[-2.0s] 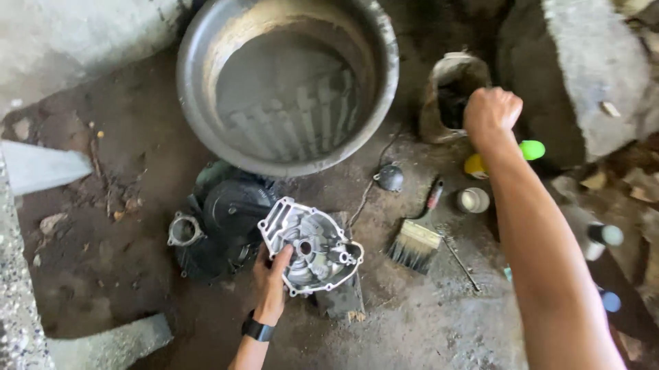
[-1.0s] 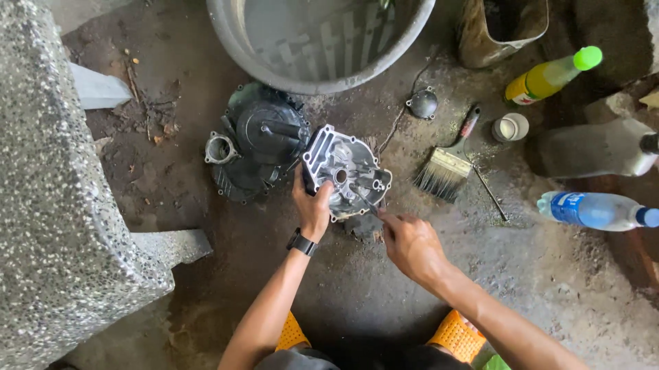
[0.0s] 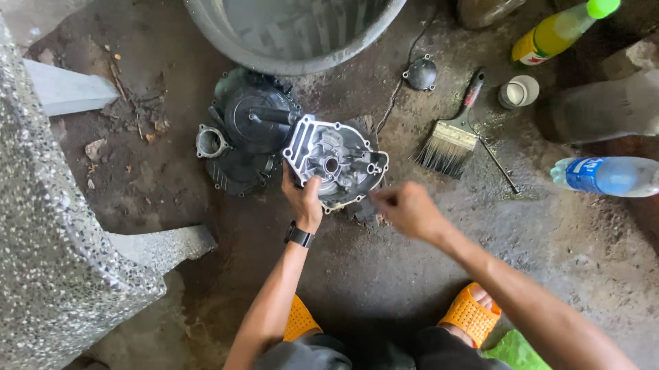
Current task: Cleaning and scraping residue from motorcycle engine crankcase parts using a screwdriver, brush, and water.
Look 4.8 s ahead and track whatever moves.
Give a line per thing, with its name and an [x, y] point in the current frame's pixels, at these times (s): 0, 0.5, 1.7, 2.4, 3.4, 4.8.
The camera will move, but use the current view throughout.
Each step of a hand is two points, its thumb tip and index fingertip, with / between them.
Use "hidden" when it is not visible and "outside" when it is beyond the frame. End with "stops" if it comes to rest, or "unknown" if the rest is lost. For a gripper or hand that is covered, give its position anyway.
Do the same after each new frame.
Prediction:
silver and black crankcase cover: [336, 163] [339, 164] [332, 156] [329, 139] [339, 175] [337, 129]
small thin scrubbing brush: [369, 197] [376, 179] [417, 184] [370, 166] [389, 185] [382, 150]
left hand: [315, 179]/[300, 151] [318, 180]/[302, 152] [317, 168]/[297, 131] [322, 145]/[304, 115] [327, 191]/[300, 155] [330, 128]/[313, 100]
right hand: [381, 199]/[375, 192] [387, 198]/[380, 185] [430, 205]/[425, 190] [389, 183]/[381, 174] [403, 200]/[401, 191] [415, 164]/[391, 148]

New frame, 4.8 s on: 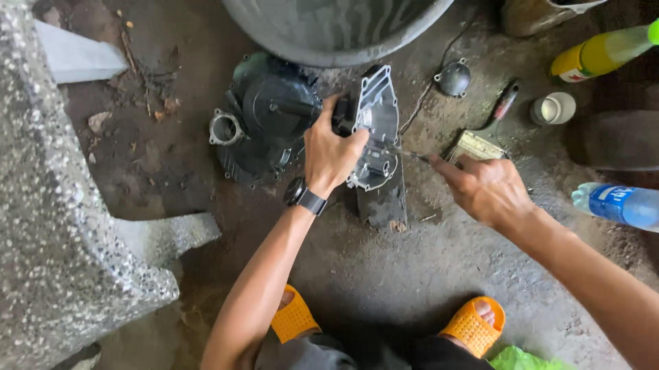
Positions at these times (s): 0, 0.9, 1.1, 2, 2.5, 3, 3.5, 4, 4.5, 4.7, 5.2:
silver and black crankcase cover: [371, 129] [375, 132] [372, 136] [348, 153] [348, 154] [353, 171] [362, 169] [340, 156] [358, 158] [369, 160] [357, 146]
small thin scrubbing brush: [412, 155] [411, 121] [410, 139] [370, 162] [378, 173] [387, 187] [397, 177] [417, 193] [414, 166] [405, 167] [400, 175]
left hand: [364, 128]/[347, 94] [367, 135]/[352, 97] [358, 141]/[347, 102] [324, 167]/[317, 135] [326, 166]/[312, 131] [323, 183]/[317, 169] [330, 182]/[325, 164] [312, 172]/[319, 165] [331, 178]/[333, 169] [340, 176]/[332, 151] [332, 171]/[317, 146]
right hand: [447, 175]/[422, 154] [441, 150]/[418, 129] [443, 164]/[417, 134] [383, 190]/[378, 171] [393, 198]/[385, 177] [401, 207]/[396, 191] [410, 204]/[403, 182] [439, 224]/[434, 204] [427, 201]/[422, 177] [416, 199]/[413, 167] [410, 209]/[406, 189]

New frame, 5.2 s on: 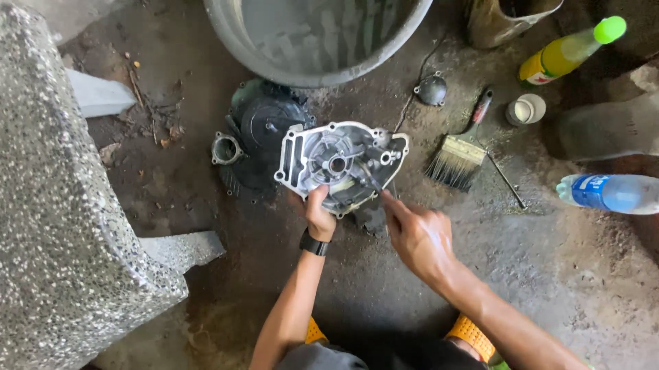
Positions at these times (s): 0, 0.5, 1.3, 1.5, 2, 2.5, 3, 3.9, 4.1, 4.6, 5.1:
silver and black crankcase cover: [340, 166] [356, 182] [352, 177] [356, 176] [361, 181] [357, 187] [352, 174] [367, 189] [366, 191] [371, 206] [372, 203]
small thin scrubbing brush: [377, 186] [375, 179] [368, 194] [366, 198] [370, 198] [366, 197] [393, 177] [387, 168] [399, 157] [399, 160] [408, 164]
left hand: [319, 190]/[305, 169] [330, 198]/[325, 183] [332, 196]/[320, 171] [336, 197]/[322, 170] [341, 198]/[321, 164] [342, 203]/[325, 165] [326, 192]/[323, 174] [343, 196]/[343, 169] [343, 197]/[345, 167] [345, 202]/[354, 186] [353, 206]/[356, 173]
right hand: [389, 216]/[384, 199] [385, 203]/[381, 191] [378, 212]/[372, 198] [377, 218]/[371, 201] [389, 219]/[384, 203] [379, 205]/[373, 198] [406, 201]/[397, 186] [414, 192]/[399, 175] [433, 180]/[414, 164] [434, 165]/[418, 158] [440, 164]/[425, 159]

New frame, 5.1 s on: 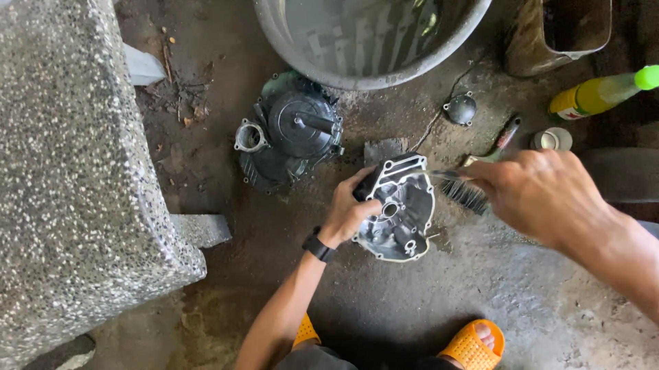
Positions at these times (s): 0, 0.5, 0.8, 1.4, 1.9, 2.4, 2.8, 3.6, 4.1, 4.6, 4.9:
silver and black crankcase cover: [395, 208] [385, 188] [387, 185] [390, 190] [383, 186] [387, 187] [394, 189] [401, 188] [400, 187] [386, 198] [388, 210]
small thin scrubbing brush: [443, 174] hidden hidden hidden hidden [401, 178] [436, 176] [432, 178] [444, 159] [485, 151] [432, 156]
left hand: [377, 208]/[382, 175] [370, 188]/[363, 158] [371, 186]/[365, 157] [373, 188]/[367, 158] [372, 188]/[367, 158] [374, 189]/[368, 158] [376, 192]/[372, 158] [386, 192]/[375, 156] [384, 191]/[377, 155] [371, 178]/[375, 178] [376, 183]/[376, 192]
right hand: [478, 178]/[461, 170] [425, 187]/[427, 190] [426, 192]/[426, 186] [429, 189]/[431, 182] [427, 205]/[423, 199] [432, 207]/[422, 189] [457, 202]/[444, 177] [461, 182]/[435, 169] [466, 177]/[456, 159] [513, 158]/[512, 152] [446, 157]/[449, 156]

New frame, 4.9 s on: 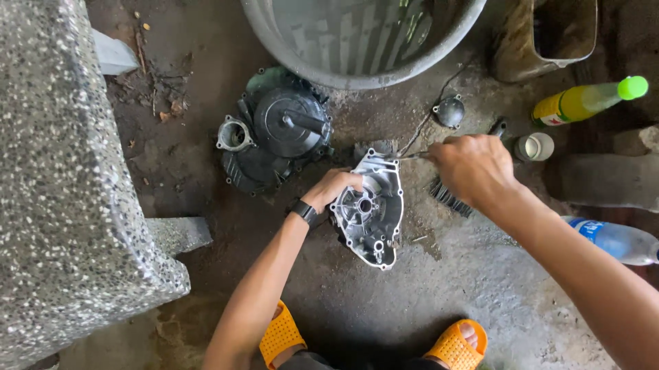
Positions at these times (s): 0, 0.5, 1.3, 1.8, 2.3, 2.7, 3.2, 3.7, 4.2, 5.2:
silver and black crankcase cover: [370, 209] [373, 208] [374, 208] [377, 206] [381, 205] [384, 209] [377, 209] [376, 208] [372, 210] [371, 173]
small thin scrubbing brush: [416, 156] [403, 149] [414, 166] [405, 164] [417, 170] [455, 178] [428, 176] [435, 180] [412, 178] [403, 173]
left hand: [359, 181]/[358, 189] [360, 182]/[359, 188] [363, 186]/[362, 187] [364, 186]/[362, 188] [377, 187]/[376, 177] [380, 194]/[377, 178] [369, 193]/[365, 178] [363, 197]/[361, 175] [360, 196]/[362, 176] [353, 189]/[342, 148]
right hand: [431, 157]/[434, 156] [421, 150]/[424, 154] [439, 175]/[438, 172] [436, 177]/[439, 174] [451, 185]/[453, 183] [476, 191]/[484, 197] [456, 197]/[439, 176] [450, 192]/[439, 176] [440, 187]/[421, 174] [417, 212]/[405, 179]

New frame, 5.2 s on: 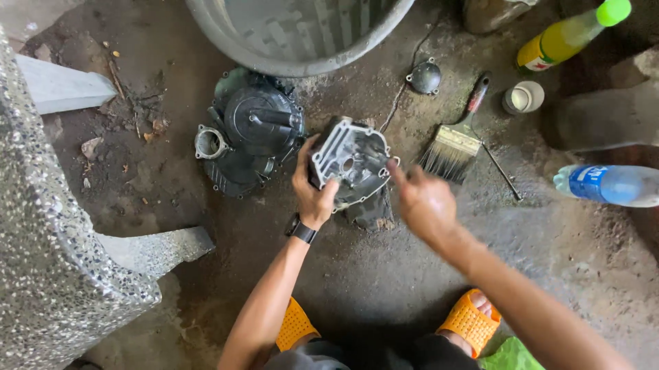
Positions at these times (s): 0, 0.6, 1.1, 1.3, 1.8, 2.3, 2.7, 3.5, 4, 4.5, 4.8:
silver and black crankcase cover: [351, 162] [348, 168] [357, 172] [354, 166] [335, 167] [342, 173] [340, 177] [339, 169] [347, 183] [351, 192] [352, 188]
small thin scrubbing brush: [387, 157] [377, 160] [387, 170] [392, 175] [403, 186] [363, 196] [380, 180] [384, 176] [376, 175] [367, 187] [363, 181]
left hand: [335, 180]/[319, 142] [326, 182]/[317, 154] [335, 175]/[322, 145] [339, 170]/[319, 137] [316, 185]/[292, 146] [334, 188]/[311, 151] [328, 184]/[307, 145] [327, 175]/[308, 138] [343, 194]/[316, 156] [355, 209]/[319, 172] [357, 209]/[323, 171]
right hand: [406, 195]/[390, 163] [394, 198]/[382, 168] [416, 182]/[391, 162] [432, 169]/[399, 148] [422, 202]/[417, 188] [388, 213]/[375, 196] [393, 204]/[381, 188] [400, 191]/[393, 185] [372, 188]/[371, 187] [365, 190]/[361, 183] [362, 191]/[361, 185]

